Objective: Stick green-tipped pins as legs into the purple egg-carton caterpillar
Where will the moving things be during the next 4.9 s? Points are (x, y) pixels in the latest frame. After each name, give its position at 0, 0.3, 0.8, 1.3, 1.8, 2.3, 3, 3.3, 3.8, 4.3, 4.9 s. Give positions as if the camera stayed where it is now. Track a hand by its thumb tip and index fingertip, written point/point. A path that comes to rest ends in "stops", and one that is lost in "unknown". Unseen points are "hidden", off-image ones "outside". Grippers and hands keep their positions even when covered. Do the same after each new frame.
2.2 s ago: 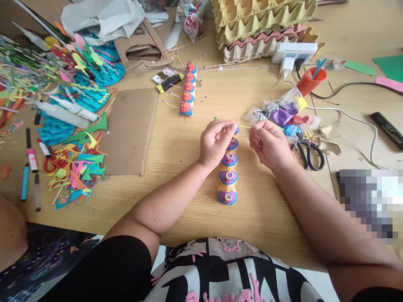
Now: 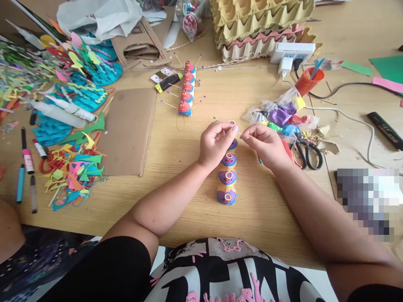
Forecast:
green-tipped pin: (240, 133) (242, 130) (241, 133) (240, 133) (240, 134) (240, 134) (239, 133) (239, 134) (241, 132) (228, 125) (216, 119)
left hand: (238, 126)/(235, 131) (236, 125)/(239, 126) (238, 126)/(238, 128) (240, 128)/(238, 128) (238, 126)/(238, 130) (240, 126)/(238, 130) (237, 124)/(238, 131) (240, 126)/(238, 130) (242, 127)/(239, 132) (203, 115)/(199, 113) (199, 107)/(208, 100)
right hand: (240, 135)/(244, 139) (245, 133)/(248, 139) (241, 136)/(245, 140) (240, 137)/(244, 140) (239, 138)/(243, 142) (239, 137)/(243, 142) (239, 137)/(242, 141) (238, 137)/(241, 141) (239, 137)/(242, 139) (254, 117)/(256, 127) (249, 117)/(251, 126)

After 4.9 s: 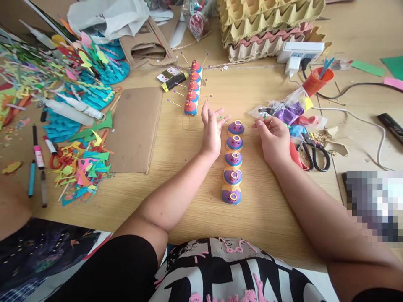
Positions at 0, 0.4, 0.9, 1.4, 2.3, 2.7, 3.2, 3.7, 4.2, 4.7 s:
left hand: (206, 107)/(214, 100) (211, 109)/(219, 99) (211, 109)/(215, 100) (212, 110)/(214, 101) (212, 106)/(214, 101) (211, 109)/(214, 102) (224, 119)/(216, 102) (220, 132)/(218, 105) (229, 135)/(230, 108) (230, 137)/(233, 108)
right hand: (256, 117)/(258, 126) (253, 119)/(256, 124) (252, 119)/(253, 125) (252, 120)/(256, 125) (251, 121)/(254, 124) (251, 121)/(254, 124) (251, 123)/(254, 123) stops

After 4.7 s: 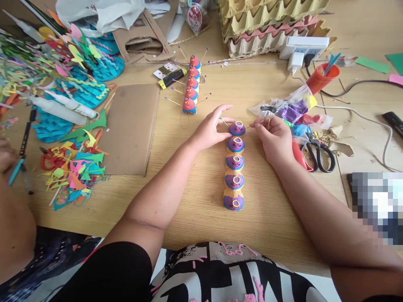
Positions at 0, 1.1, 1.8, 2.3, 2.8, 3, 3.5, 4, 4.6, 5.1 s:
left hand: (231, 136)/(234, 106) (229, 137)/(234, 114) (229, 137)/(235, 115) (230, 137)/(235, 117) (230, 136)/(237, 124) stops

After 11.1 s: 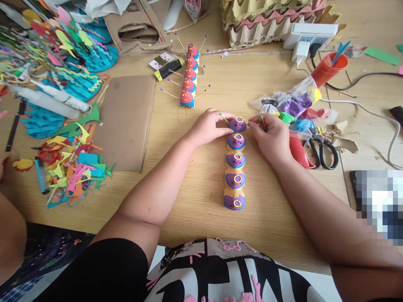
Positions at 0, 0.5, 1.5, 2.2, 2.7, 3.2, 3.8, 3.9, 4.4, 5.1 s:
green-tipped pin: (263, 122) (263, 122) (262, 122) (263, 120) (266, 119) (268, 119) (273, 119) (273, 119) (272, 118) (269, 119)
right hand: (249, 123)/(249, 124) (250, 123)/(249, 124) (249, 124)/(248, 125) (249, 123)/(249, 117) (251, 122)/(250, 113) (251, 120)/(252, 121) (256, 114)/(256, 117) (256, 114)/(256, 117) (256, 114)/(255, 117) (250, 118)/(253, 120)

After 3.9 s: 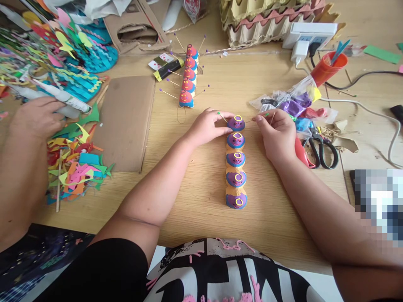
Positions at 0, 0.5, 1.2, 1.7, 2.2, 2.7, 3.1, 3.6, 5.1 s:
green-tipped pin: (272, 118) (271, 118) (268, 118) (267, 119) (267, 119) (266, 120) (268, 120) (275, 118) (258, 121)
left hand: (230, 130)/(236, 118) (230, 130)/(237, 118) (230, 130)/(236, 118) (230, 130)/(236, 118) (230, 130)/(236, 118) (230, 130)/(237, 118) (230, 130)/(236, 116) (220, 109)/(222, 102) (240, 120)/(234, 122)
right hand: (255, 113)/(255, 117) (255, 113)/(254, 117) (250, 118)/(252, 120) (249, 119)/(251, 120) (250, 119)/(252, 120) (251, 121)/(252, 121) (251, 118)/(255, 122) (258, 114)/(260, 116) (250, 122)/(250, 121)

